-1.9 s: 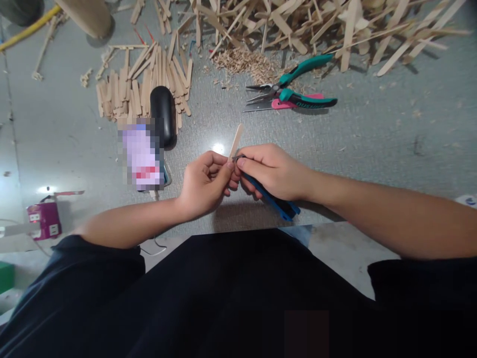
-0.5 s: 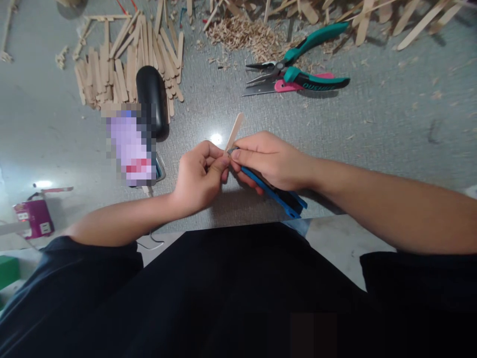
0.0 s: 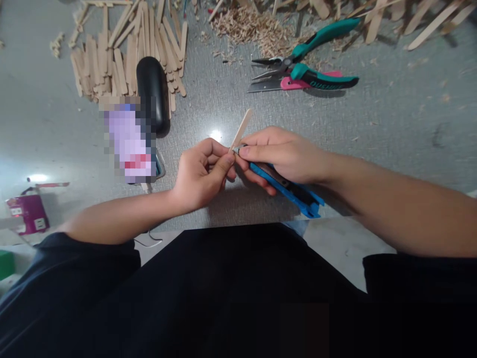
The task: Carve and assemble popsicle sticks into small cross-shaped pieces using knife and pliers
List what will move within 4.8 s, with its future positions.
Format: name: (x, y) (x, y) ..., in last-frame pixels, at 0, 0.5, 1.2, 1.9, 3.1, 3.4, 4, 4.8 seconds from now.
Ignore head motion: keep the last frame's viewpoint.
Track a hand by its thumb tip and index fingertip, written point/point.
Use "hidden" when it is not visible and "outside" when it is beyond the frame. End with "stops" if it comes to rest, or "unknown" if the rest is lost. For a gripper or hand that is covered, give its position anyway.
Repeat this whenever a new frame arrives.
blue and black utility knife: (279, 185) (281, 183) (276, 192) (284, 186) (274, 191) (274, 191) (276, 194) (283, 199)
left hand: (253, 151)/(229, 165) (253, 147)/(226, 162) (243, 156)/(229, 169) (252, 148)/(226, 165) (247, 152)/(232, 163) (249, 151)/(233, 164) (244, 155)/(233, 166) (248, 163)/(230, 172)
right hand: (228, 156)/(245, 173) (226, 151)/(245, 168) (220, 154)/(244, 176) (227, 151)/(254, 175) (235, 152)/(243, 173) (234, 152)/(243, 173) (234, 154)/(241, 172) (233, 157)/(253, 179)

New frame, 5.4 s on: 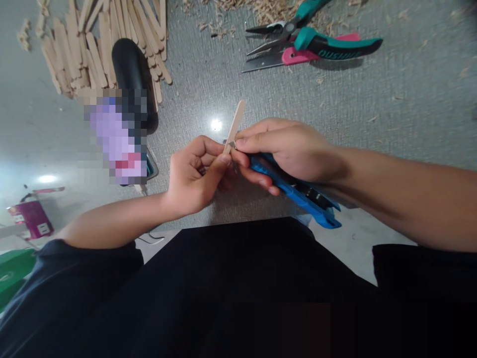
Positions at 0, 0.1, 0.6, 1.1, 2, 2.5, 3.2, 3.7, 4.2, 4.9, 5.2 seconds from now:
wooden popsicle stick: (233, 133) (232, 132) (235, 132) (246, 163) (234, 173) (236, 167) stops
blue and black utility knife: (289, 189) (291, 187) (278, 184) (307, 103) (262, 164) (264, 168) (258, 166) (349, 234) (339, 224) (327, 211) (338, 216)
left hand: (244, 153)/(226, 163) (245, 152)/(225, 162) (238, 145)/(229, 160) (232, 173)/(228, 168) (234, 201)/(234, 180) (230, 197)/(238, 178) (231, 197)/(237, 178) (229, 198)/(239, 179) (227, 194)/(236, 178) (231, 197)/(237, 183) (230, 196)/(236, 182)
right hand: (224, 147)/(244, 167) (225, 145)/(247, 165) (234, 144)/(250, 169) (280, 66)/(292, 82) (245, 167)/(254, 174) (250, 173)/(260, 179) (250, 172)/(258, 177) (259, 176)/(258, 186) unknown

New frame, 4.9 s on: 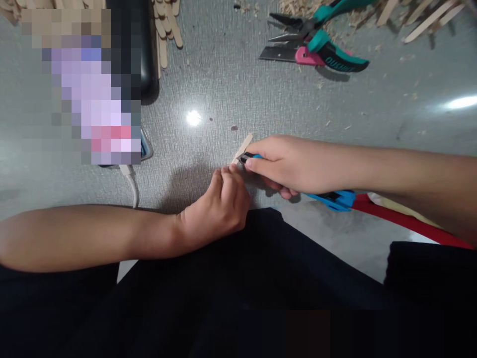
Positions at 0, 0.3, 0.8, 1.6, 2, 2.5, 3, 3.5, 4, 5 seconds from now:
wooden popsicle stick: (239, 152) (239, 153) (238, 156) (238, 130) (229, 133) (236, 128) (236, 128) (235, 130) stops
blue and black utility knife: (324, 198) (332, 202) (264, 143) (320, 97) (269, 125) (254, 137) (252, 138) (251, 139) stops
left hand: (234, 185)/(239, 172) (233, 185)/(239, 171) (237, 181)/(235, 179) (217, 144)/(213, 150) (218, 136)/(216, 137) (225, 136)/(221, 139) (227, 134)/(219, 140) (229, 134)/(219, 140) (226, 135)/(216, 140) (229, 137)/(209, 146)
right hand: (242, 166)/(259, 176) (245, 167)/(254, 177) (245, 149)/(246, 151) (286, 93)/(269, 80) (250, 129)/(248, 114) (246, 140)/(255, 139) (246, 139)/(253, 139) (246, 141)/(254, 139) (238, 143)/(249, 138) (240, 141)/(249, 131)

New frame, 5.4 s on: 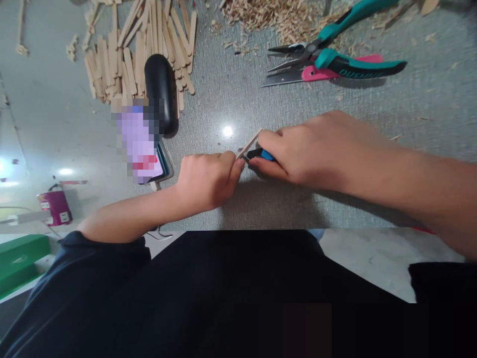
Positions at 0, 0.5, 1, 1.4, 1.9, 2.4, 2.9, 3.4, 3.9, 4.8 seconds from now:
blue and black utility knife: (266, 155) (266, 159) (262, 162) (259, 163) (262, 161) (267, 159) (264, 159) stops
right hand: (252, 160)/(266, 147) (253, 163)/(267, 154) (250, 166)/(263, 154) (249, 164)/(263, 155) (250, 163)/(266, 154) (256, 165)/(269, 159) (254, 164)/(267, 155) (253, 164)/(267, 154) (252, 165)/(268, 158) (251, 163)/(264, 158)

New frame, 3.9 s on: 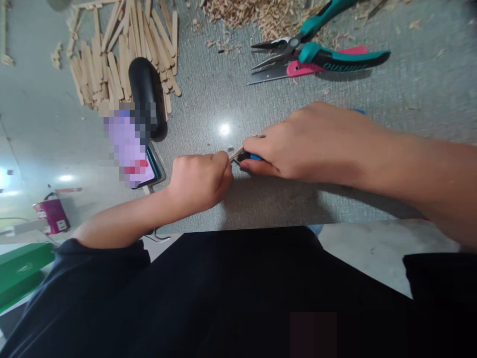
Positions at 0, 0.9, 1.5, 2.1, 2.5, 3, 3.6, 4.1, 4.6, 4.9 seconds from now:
wooden popsicle stick: (234, 155) (238, 149) (235, 147) (232, 147) (236, 146) (224, 143) (217, 123) (237, 139) (219, 131) (223, 132)
blue and black utility knife: (255, 157) (254, 159) (250, 160) (249, 159) (257, 157) (279, 134) (245, 172) (248, 137) (263, 180) (263, 188)
left hand: (226, 164)/(216, 173) (226, 165)/(219, 170) (224, 167)/(218, 172) (223, 163)/(219, 171) (225, 157)/(219, 174) (217, 151)/(209, 173) (215, 142)/(215, 166) (230, 158)/(234, 170) (219, 148)/(225, 163) (222, 153)/(219, 174)
right hand: (243, 164)/(260, 156) (242, 163)/(256, 157) (240, 163)/(254, 156) (237, 161)/(254, 154) (238, 162)/(251, 145) (247, 148)/(261, 134) (187, 126)/(223, 132) (201, 131)/(237, 138) (220, 145)/(233, 161) (216, 156)/(230, 167)

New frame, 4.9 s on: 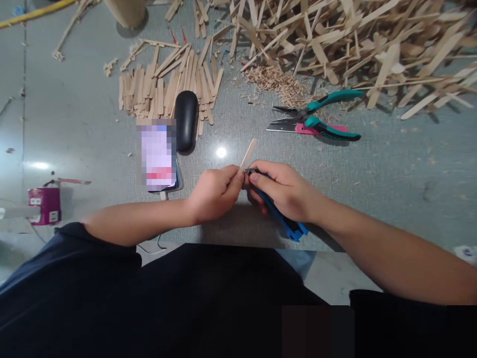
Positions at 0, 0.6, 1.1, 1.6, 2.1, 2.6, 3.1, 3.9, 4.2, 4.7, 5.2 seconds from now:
blue and black utility knife: (277, 211) (278, 211) (278, 215) (280, 226) (282, 218) (280, 213) (279, 217) (276, 221) (273, 225) (273, 217) (274, 214)
right hand: (240, 177)/(250, 189) (240, 177)/(250, 190) (241, 178)/(248, 191) (240, 179)/(251, 196) (233, 177)/(255, 195) (240, 180)/(253, 195) (242, 179)/(248, 196) (243, 178)/(249, 196) (240, 180)/(251, 199) (229, 175)/(250, 195) (235, 175)/(251, 192)

